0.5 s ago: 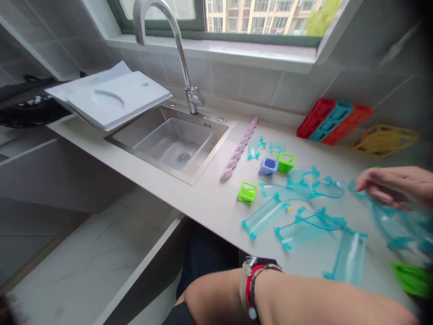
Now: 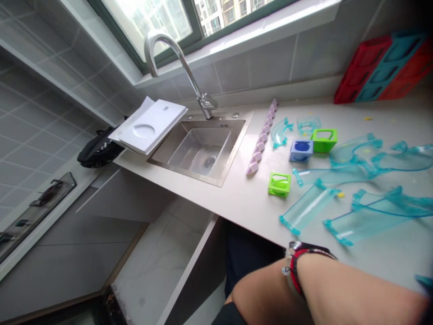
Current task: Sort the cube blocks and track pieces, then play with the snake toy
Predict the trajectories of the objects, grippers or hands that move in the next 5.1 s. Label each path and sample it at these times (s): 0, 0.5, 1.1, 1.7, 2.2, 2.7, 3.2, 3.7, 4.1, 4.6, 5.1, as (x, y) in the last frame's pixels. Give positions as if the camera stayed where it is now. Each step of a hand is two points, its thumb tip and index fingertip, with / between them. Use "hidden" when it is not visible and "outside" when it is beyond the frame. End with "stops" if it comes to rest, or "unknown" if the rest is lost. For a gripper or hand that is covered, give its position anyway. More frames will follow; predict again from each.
green cube block: (279, 184) (279, 184) (273, 176) (340, 245) outside outside outside hidden hidden outside hidden

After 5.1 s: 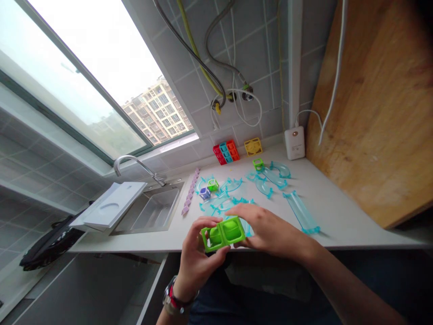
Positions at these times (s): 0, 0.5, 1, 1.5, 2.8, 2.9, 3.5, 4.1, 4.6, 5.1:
green cube block: (213, 237) (213, 242) (221, 228) (259, 172) (249, 180) (245, 183) (236, 197) (232, 214) (229, 215) (234, 219)
green cube block: (233, 231) (234, 235) (240, 224) (280, 178) (267, 184) (263, 188) (258, 202) (256, 213) (252, 214) (259, 215)
green cube block: (213, 185) (213, 185) (213, 185) (213, 185) (218, 242) (226, 242) (220, 232) (231, 242) (233, 245) (243, 250)
left hand: (226, 243)/(215, 226) (229, 251)/(215, 228) (220, 229)/(215, 208) (210, 189)/(210, 181) (208, 226)/(218, 232) (216, 236)/(228, 242) (223, 245)/(221, 236) (231, 251)/(228, 250) (233, 251)/(233, 239) (227, 256)/(224, 233)
right hand: (236, 239)/(225, 213) (235, 246)/(230, 231) (237, 244)/(232, 216) (269, 181)/(272, 173) (265, 178)/(256, 183) (260, 182)/(251, 187) (251, 200)/(248, 193) (247, 214)/(245, 200) (243, 215)/(241, 203) (249, 216)/(246, 203)

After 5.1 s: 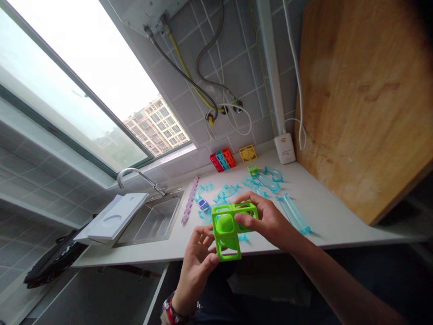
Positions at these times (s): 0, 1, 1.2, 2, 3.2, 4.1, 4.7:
green cube block: (224, 221) (207, 192) (192, 190) (184, 197) (186, 197) (200, 197) (201, 199)
green cube block: (246, 217) (219, 183) (201, 179) (189, 187) (190, 188) (205, 189) (207, 190)
green cube block: (228, 247) (215, 205) (202, 199) (192, 204) (194, 204) (208, 207) (210, 208)
green cube block: (253, 171) (253, 171) (253, 171) (254, 162) (232, 176) (225, 195) (217, 198)
left hand: (216, 254)/(216, 235) (209, 188)/(211, 180) (194, 187)/(196, 178) (185, 193)/(189, 187) (185, 194)/(190, 188) (200, 194)/(202, 190) (203, 195)/(203, 191)
right hand: (235, 218)/(235, 207) (245, 184)/(244, 180) (244, 169)/(246, 168) (251, 159)/(254, 155) (228, 180)/(233, 171) (225, 201)/(226, 191) (222, 205)/(209, 202)

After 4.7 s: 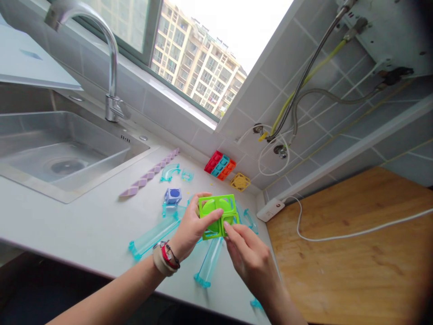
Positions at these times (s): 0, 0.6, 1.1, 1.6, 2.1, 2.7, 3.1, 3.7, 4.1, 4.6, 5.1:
green cube block: (208, 207) (210, 209) (215, 216) (219, 219) (224, 231) (226, 235) (225, 237) (227, 240) (230, 239) (228, 230) (221, 226)
green cube block: (227, 205) (230, 208) (235, 216) (241, 222) (248, 238) (250, 243) (250, 245) (252, 249) (253, 246) (252, 236) (240, 230)
green cube block: (211, 228) (213, 233) (214, 240) (217, 245) (219, 262) (221, 266) (220, 267) (222, 270) (224, 269) (223, 257) (218, 248)
green cube block: (230, 225) (232, 230) (235, 240) (240, 249) (245, 270) (248, 276) (247, 278) (247, 280) (248, 277) (246, 264) (238, 254)
left hand: (223, 210)/(213, 197) (228, 219)/(215, 198) (233, 232)/(223, 204) (223, 207)/(226, 211) (240, 232)/(234, 222) (242, 272)/(238, 215) (242, 274)/(239, 214) (241, 278)/(240, 218) (246, 270)/(239, 215) (245, 250)/(234, 210) (222, 211)/(229, 215)
right hand: (232, 240)/(223, 224) (236, 251)/(226, 236) (240, 257)/(235, 249) (232, 264)/(246, 222) (230, 272)/(245, 229) (231, 278)/(249, 235) (245, 316)/(248, 236) (252, 259)/(249, 236) (257, 254)/(250, 235) (259, 255)/(258, 238) (264, 254)/(261, 233)

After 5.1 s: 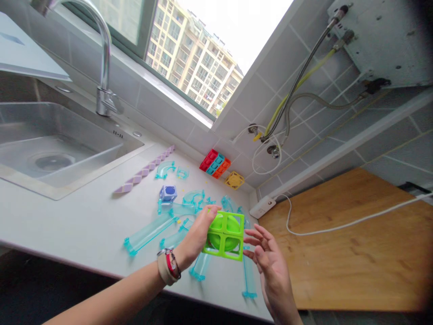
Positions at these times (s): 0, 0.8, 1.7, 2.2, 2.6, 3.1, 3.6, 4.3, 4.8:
green cube block: (216, 222) (244, 209) (246, 186) (242, 184) (240, 182) stops
green cube block: (235, 225) (257, 206) (252, 188) (247, 186) (245, 184) stops
green cube block: (214, 243) (247, 219) (242, 192) (239, 189) (237, 187) stops
green cube block: (233, 247) (258, 217) (248, 195) (244, 191) (242, 189) stops
left hand: (218, 208)/(224, 212) (220, 220)/(212, 194) (214, 217)/(211, 197) (214, 219)/(213, 198) (214, 219)/(213, 199) (215, 221)/(215, 201) (221, 224)/(224, 226) unknown
right hand: (256, 247)/(253, 229) (260, 214)/(259, 201) (250, 192)/(251, 186) (245, 188)/(245, 183) (242, 185)/(244, 181) (236, 183)/(240, 179) (247, 209)/(248, 201) (261, 259)/(251, 259) (271, 269)/(260, 258)

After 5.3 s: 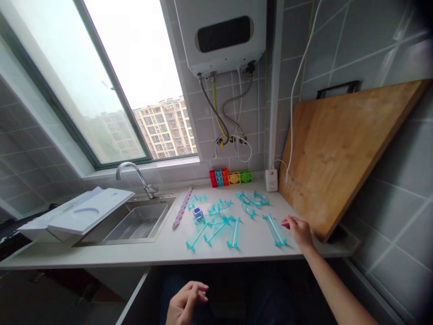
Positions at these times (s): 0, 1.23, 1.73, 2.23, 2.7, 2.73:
blue cube block: (198, 214) (196, 206) (215, 243) (220, 296) (243, 212) (246, 204)
left hand: (199, 288)/(208, 304) (198, 209)/(199, 200) (216, 249)/(215, 232) unknown
right hand: (287, 216)/(283, 223) (287, 214)/(283, 223) (288, 214)/(284, 224) (235, 307)/(221, 279) (249, 217)/(241, 208) (251, 209)/(244, 201)

